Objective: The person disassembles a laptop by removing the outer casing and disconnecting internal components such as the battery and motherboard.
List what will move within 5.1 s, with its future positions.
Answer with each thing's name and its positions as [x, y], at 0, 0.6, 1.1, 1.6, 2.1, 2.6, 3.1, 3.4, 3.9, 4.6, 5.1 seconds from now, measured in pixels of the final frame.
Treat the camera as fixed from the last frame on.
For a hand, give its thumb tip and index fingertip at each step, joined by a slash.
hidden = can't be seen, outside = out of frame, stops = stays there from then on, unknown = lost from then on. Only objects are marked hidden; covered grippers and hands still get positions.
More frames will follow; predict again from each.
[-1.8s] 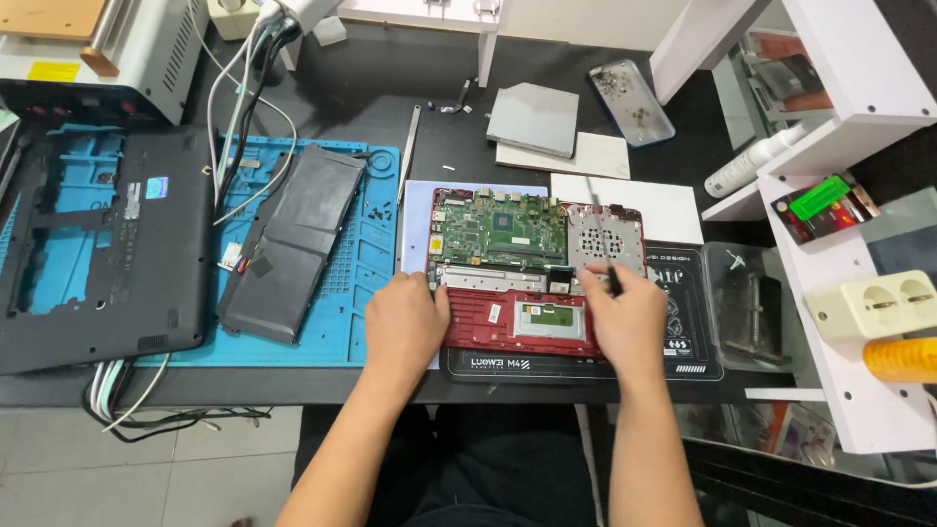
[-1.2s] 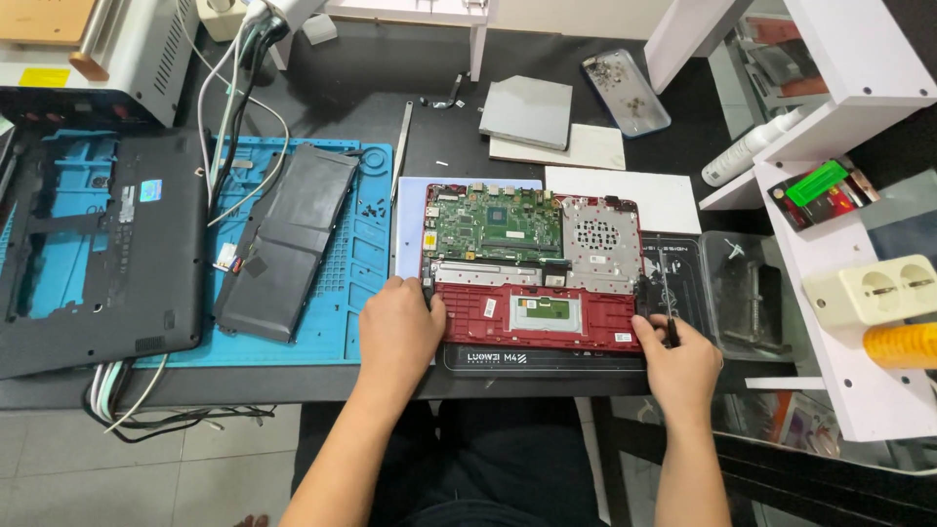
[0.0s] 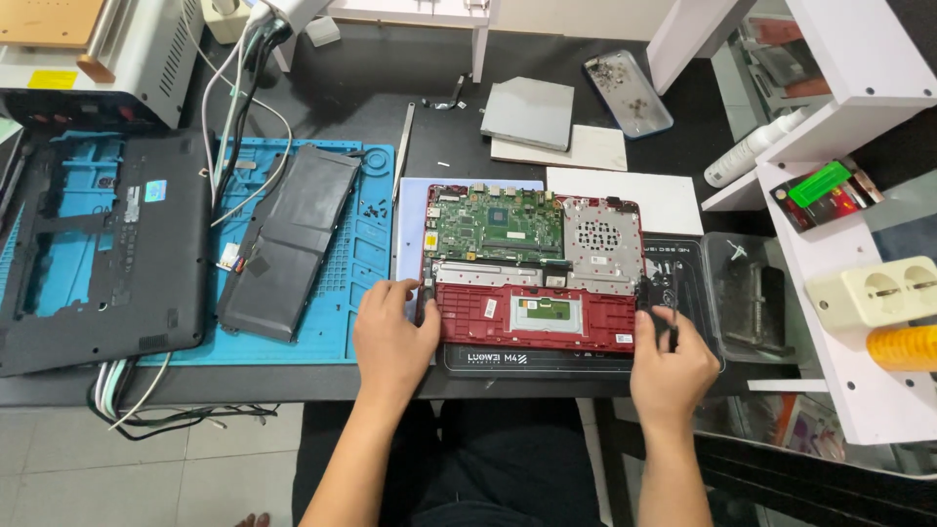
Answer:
black-handled screwdriver: [674, 305] [406, 271] [394, 271] [401, 252] [447, 233] [664, 280] [652, 260] [647, 264] [651, 262] [658, 260] [480, 273]
black laptop speaker module: [423, 303] [423, 303] [421, 298] [425, 293] [428, 290] [422, 273] [429, 259] [429, 261] [428, 268] [421, 267] [419, 276]
left hand: [432, 302]/[416, 289] [432, 344]/[418, 295] [430, 327]/[419, 292] [423, 279]/[419, 258] [431, 261]/[420, 257] [421, 263]/[414, 259] [429, 274]/[414, 257] [430, 274]/[418, 256] [428, 274]/[418, 256] [425, 278]/[421, 248] [424, 271]/[421, 250]
right hand: [634, 315]/[650, 308] [451, 275]/[418, 260] [445, 273]/[423, 261] [435, 265]/[426, 252] [468, 256]/[469, 235] [638, 288]/[647, 284] [628, 282]/[644, 280] [626, 282]/[642, 279] [628, 283]/[646, 279] [629, 281]/[643, 274] [479, 284]/[481, 265]

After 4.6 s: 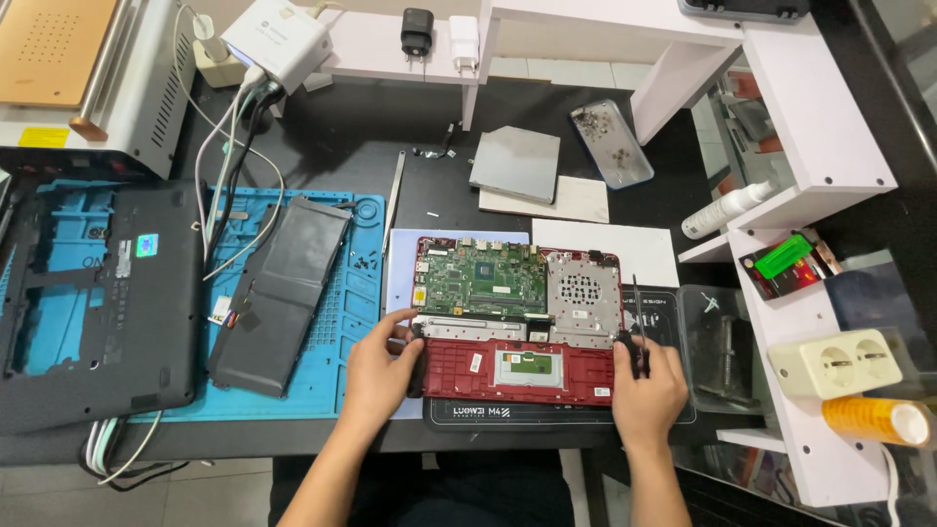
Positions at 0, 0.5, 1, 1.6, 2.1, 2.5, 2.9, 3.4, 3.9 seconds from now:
black-handled screwdriver: [641, 331] [473, 345] [475, 282] [338, 283] [351, 270] stops
black laptop speaker module: [417, 366] [415, 366] [417, 363] [414, 364] [418, 365] [419, 362] [428, 360] [438, 359] hidden
left hand: [419, 344]/[415, 313] [418, 334]/[415, 311] [417, 338]/[413, 314] [416, 339]/[411, 316] [420, 339]/[416, 313] [418, 337]/[419, 314] [429, 339]/[436, 324] [458, 363]/[451, 339] [461, 354]/[461, 322]
right hand: [614, 346]/[628, 339] [472, 354]/[474, 334] [488, 275]/[483, 265] [354, 260]/[359, 262] [428, 264]/[423, 263] [494, 351]/[495, 342] [484, 354]/[485, 347] [477, 355]/[479, 350] [489, 349]/[490, 344]

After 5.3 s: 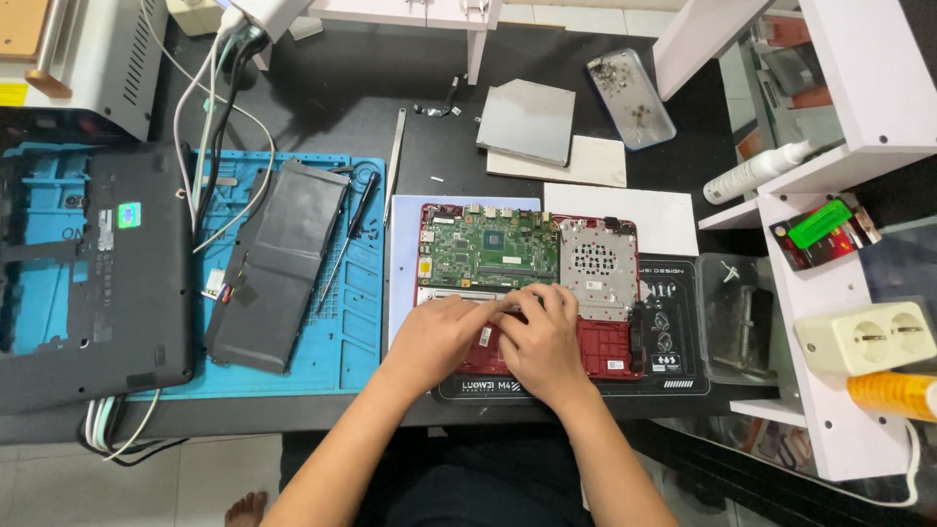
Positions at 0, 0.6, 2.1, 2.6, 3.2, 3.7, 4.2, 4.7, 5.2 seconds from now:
left hand: [476, 328]/[496, 304] [496, 319]/[508, 296] [489, 326]/[503, 308] [516, 329]/[515, 326] [497, 328]/[490, 297] [532, 330]/[532, 322] [527, 330]/[529, 319] [526, 335]/[534, 320] [550, 314]/[544, 313]
right hand: [503, 328]/[497, 319] [511, 322]/[507, 311] [545, 323]/[549, 317] [563, 325]/[566, 318] [562, 327]/[564, 321] [559, 327]/[563, 321] [558, 326]/[560, 319] [560, 324]/[564, 318] [576, 319]/[578, 311]

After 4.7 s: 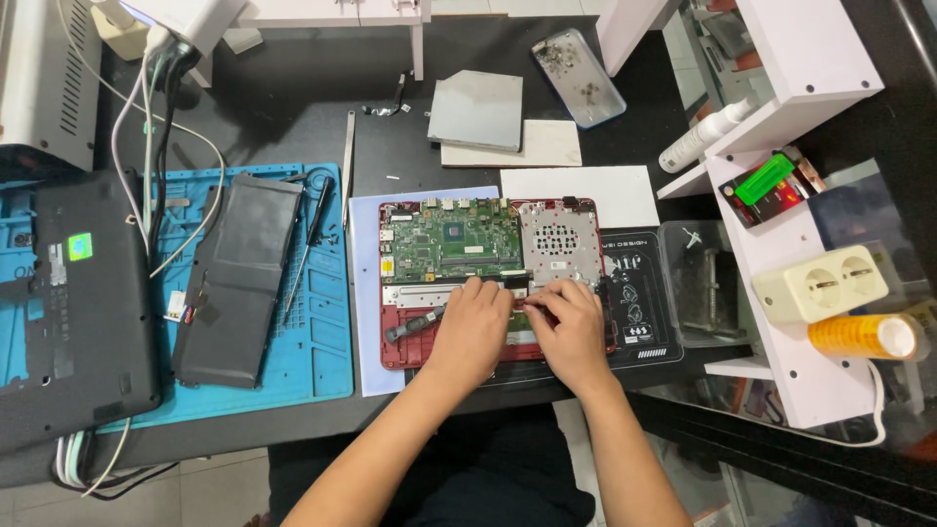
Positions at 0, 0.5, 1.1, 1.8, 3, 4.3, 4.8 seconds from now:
black laptop speaker module: [609, 310] hidden hidden hidden [607, 292] [614, 312] [621, 326]
left hand: [497, 323]/[503, 307] [517, 300]/[512, 299] [534, 301]/[539, 293] [537, 310]/[540, 303] [559, 301]/[552, 301] [559, 302]/[554, 301] [497, 336]/[504, 302]
right hand: [529, 309]/[532, 302] [544, 301]/[545, 294] [578, 311]/[579, 303] [572, 305]/[575, 299] [599, 307]/[615, 291] [614, 292]/[619, 278] [633, 302]/[630, 286]

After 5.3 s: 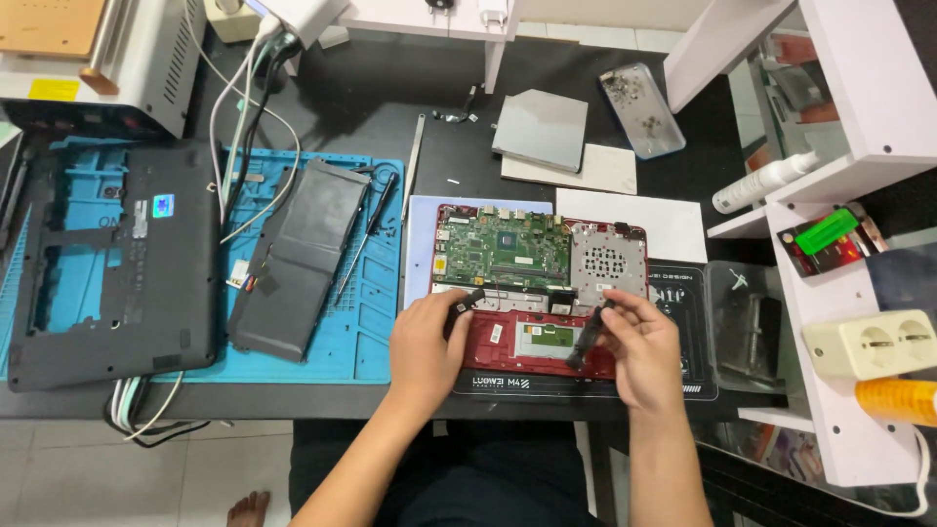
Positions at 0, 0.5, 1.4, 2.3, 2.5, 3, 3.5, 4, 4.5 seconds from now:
black laptop speaker module: [461, 307] [320, 279] [297, 257] stops
black laptop speaker module: [587, 337] [376, 280] [255, 293] stops
left hand: [467, 314]/[462, 292] [328, 295]/[311, 259] [357, 289]/[350, 268] [375, 274]/[369, 266] [373, 272]/[370, 268] [373, 270]/[367, 260] [444, 283]/[427, 252] [443, 270]/[432, 246] [433, 258]/[430, 248]
right hand: [605, 312]/[605, 293] [381, 249]/[373, 230] [397, 340]/[399, 329] [547, 366]/[554, 355] [546, 357]/[553, 347] [551, 330]/[558, 322] [553, 278]/[579, 261] [548, 270]/[570, 252] [558, 259]/[571, 248]

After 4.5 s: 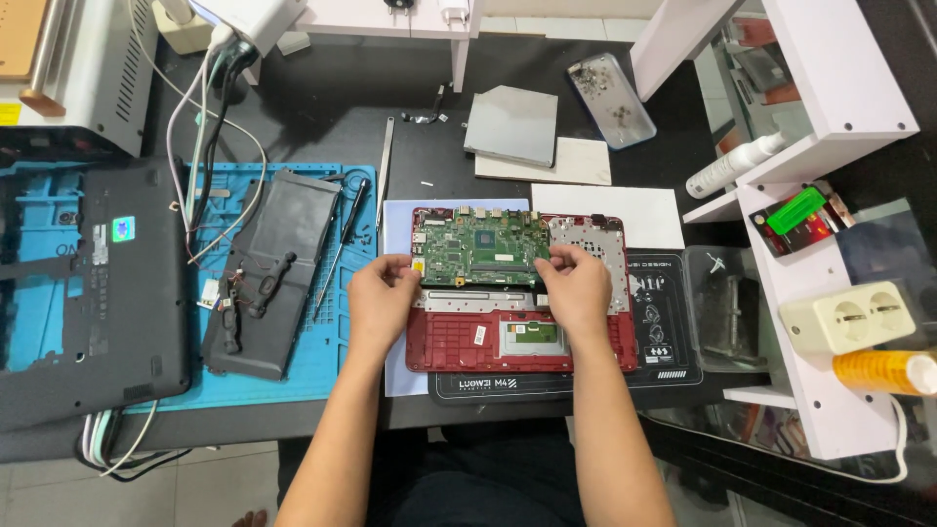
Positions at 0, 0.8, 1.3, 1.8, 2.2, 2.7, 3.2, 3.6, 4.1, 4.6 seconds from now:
left hand: [413, 272]/[410, 262] [412, 270]/[410, 260] [414, 262]/[414, 256] [412, 267]/[414, 258] [417, 268]/[410, 259] [429, 268]/[421, 249] stops
right hand: [538, 265]/[551, 253] [538, 266]/[551, 248] [549, 255]/[554, 240] [547, 263]/[554, 246] [536, 271]/[551, 251] [501, 230]/[507, 222] [447, 224]/[447, 219] [450, 222]/[455, 219] [454, 228]/[457, 222] [452, 208]/[452, 203]

